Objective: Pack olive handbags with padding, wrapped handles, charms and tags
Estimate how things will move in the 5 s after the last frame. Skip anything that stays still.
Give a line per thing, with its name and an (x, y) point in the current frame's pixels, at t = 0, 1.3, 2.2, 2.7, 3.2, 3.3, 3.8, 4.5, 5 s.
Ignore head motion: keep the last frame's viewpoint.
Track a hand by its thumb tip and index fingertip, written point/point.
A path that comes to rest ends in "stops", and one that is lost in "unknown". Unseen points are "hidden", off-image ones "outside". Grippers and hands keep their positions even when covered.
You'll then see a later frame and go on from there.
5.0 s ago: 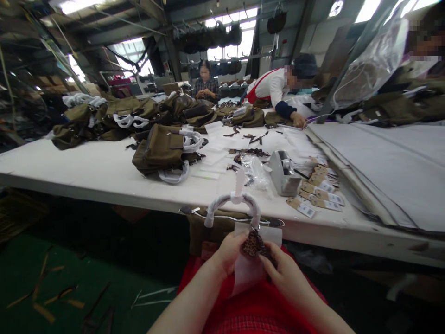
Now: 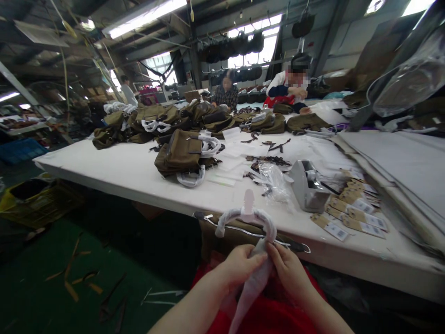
white wrapping sheet: (254, 280) hidden (256, 274) (254, 276) (246, 286) (245, 285) (239, 281) (235, 288) (242, 280)
right hand: (264, 244)/(262, 255) (327, 200)/(323, 204) (264, 250)/(275, 266) (264, 249)/(272, 276) (255, 282)/(251, 286) (248, 287)/(245, 294) (233, 271)/(231, 291) (236, 268)/(236, 294) (236, 276)/(237, 301)

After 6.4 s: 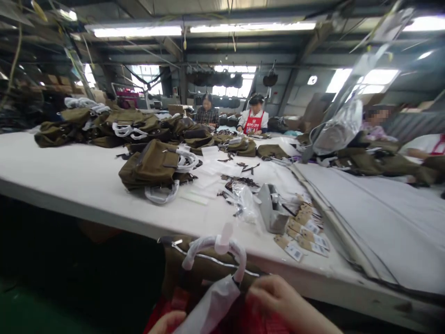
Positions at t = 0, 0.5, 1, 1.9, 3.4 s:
right hand: (248, 289)/(251, 306) (283, 208)/(282, 213) (274, 245)/(273, 251) outside (253, 283)/(251, 257)

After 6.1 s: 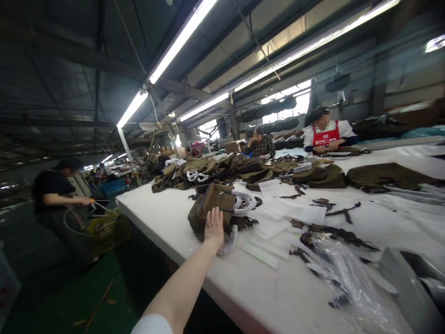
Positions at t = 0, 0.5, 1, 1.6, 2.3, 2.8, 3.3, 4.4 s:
olive handbag with wrapped handles: (214, 205) (207, 212) outside outside outside hidden hidden hidden
left hand: (220, 228)/(221, 214) (199, 200)/(202, 200) (162, 289)/(172, 273) (213, 323)/outside outside outside outside outside

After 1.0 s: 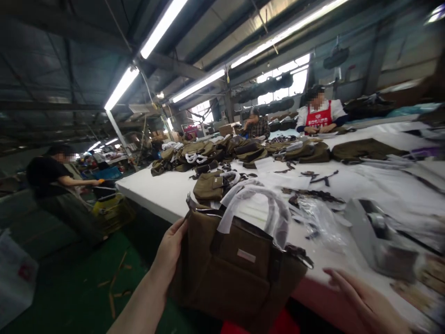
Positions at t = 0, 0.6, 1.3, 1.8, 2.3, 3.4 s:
olive handbag with wrapped handles: (238, 267) (264, 330) (263, 333) outside outside outside
left hand: (194, 223)/(197, 218) (228, 245)/(232, 270) outside/(260, 319) outside (262, 313)/(266, 325) (270, 306)/(277, 308)

